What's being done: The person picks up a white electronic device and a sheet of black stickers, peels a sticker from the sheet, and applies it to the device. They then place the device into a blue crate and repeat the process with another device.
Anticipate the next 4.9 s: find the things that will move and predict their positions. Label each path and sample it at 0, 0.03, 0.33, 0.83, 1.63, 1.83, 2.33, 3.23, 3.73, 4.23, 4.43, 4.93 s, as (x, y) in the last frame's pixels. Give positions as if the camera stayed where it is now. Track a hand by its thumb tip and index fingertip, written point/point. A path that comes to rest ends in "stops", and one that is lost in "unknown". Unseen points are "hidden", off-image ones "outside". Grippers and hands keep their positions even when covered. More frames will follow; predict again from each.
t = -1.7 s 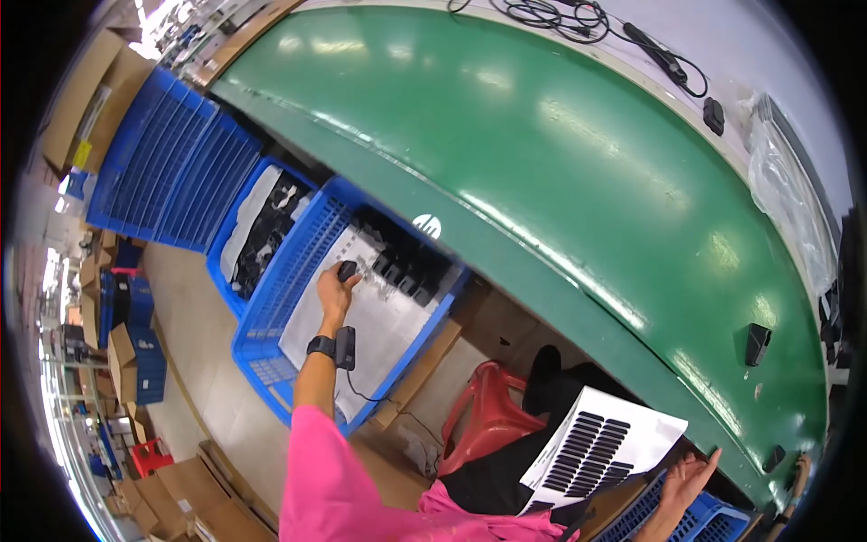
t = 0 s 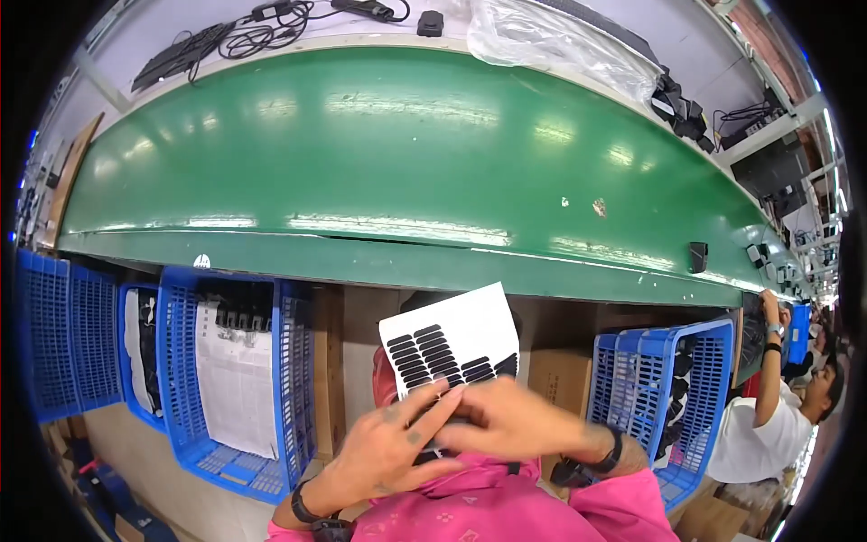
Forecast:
white and black electronic device: (436, 440) (443, 437) (398, 415) (425, 400) (457, 406) (458, 405) (456, 405) (454, 405) (454, 405) (449, 409) (443, 406) (457, 435)
sheet of black stickers: (450, 346) (450, 346) (440, 364) (439, 360) (443, 354) stops
black oblong sticker: hidden hidden hidden hidden (464, 401) (462, 397) (461, 400) (457, 398) (460, 398) (449, 396) (440, 389) (436, 407)
left hand: (449, 458)/(436, 386) (451, 457)/(445, 392) (409, 424)/(409, 389) (430, 407)/(431, 383) (466, 415)/(455, 382) (468, 413)/(456, 381) (467, 414)/(454, 381) (466, 415)/(451, 381) (466, 416)/(451, 381) (455, 416)/(448, 385) (448, 410)/(445, 380) (461, 451)/(454, 397)
right hand: (457, 421)/(459, 405) (449, 441)/(452, 420) (479, 382)/(486, 358) (483, 380)/(487, 375) (481, 399)/(483, 395) (481, 397)/(482, 397) (479, 399)/(481, 397) (474, 397)/(478, 398) (472, 400)/(478, 397) (483, 386)/(495, 387) (485, 408)/(490, 405) (479, 452)/(471, 411)

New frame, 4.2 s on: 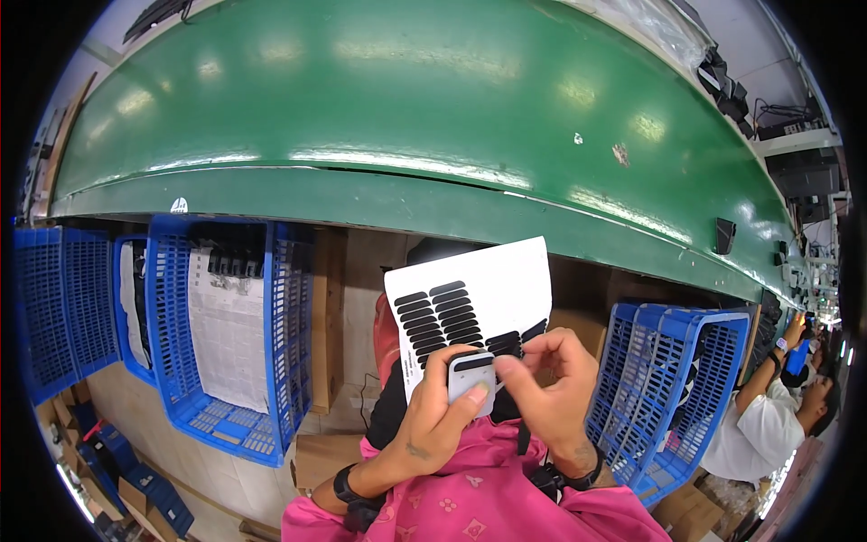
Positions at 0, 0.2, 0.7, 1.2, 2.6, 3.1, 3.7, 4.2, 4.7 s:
white and black electronic device: (470, 379) (463, 375) (475, 412) (449, 372) (483, 380) stops
black oblong sticker: (471, 363) (462, 354) (455, 377) (448, 401) hidden hidden hidden hidden hidden
black oblong sticker: hidden hidden hidden hidden (487, 375) (484, 371) (484, 372) (482, 365) (482, 357)
left hand: (477, 389)/(471, 349) (469, 381)/(468, 343) (479, 434)/(478, 367) (424, 359)/(451, 327) (492, 395)/(490, 347) (494, 394)/(491, 348) (488, 395)/(490, 348) (486, 388)/(486, 344) (486, 385)/(487, 343)
right hand: (512, 356)/(525, 358) (510, 382)/(515, 377) (497, 433)/(495, 384) (516, 345)/(528, 325) (510, 375)/(514, 377) (501, 377)/(507, 374) (507, 368)/(514, 371) (503, 363)/(515, 367) (533, 365)/(538, 334)

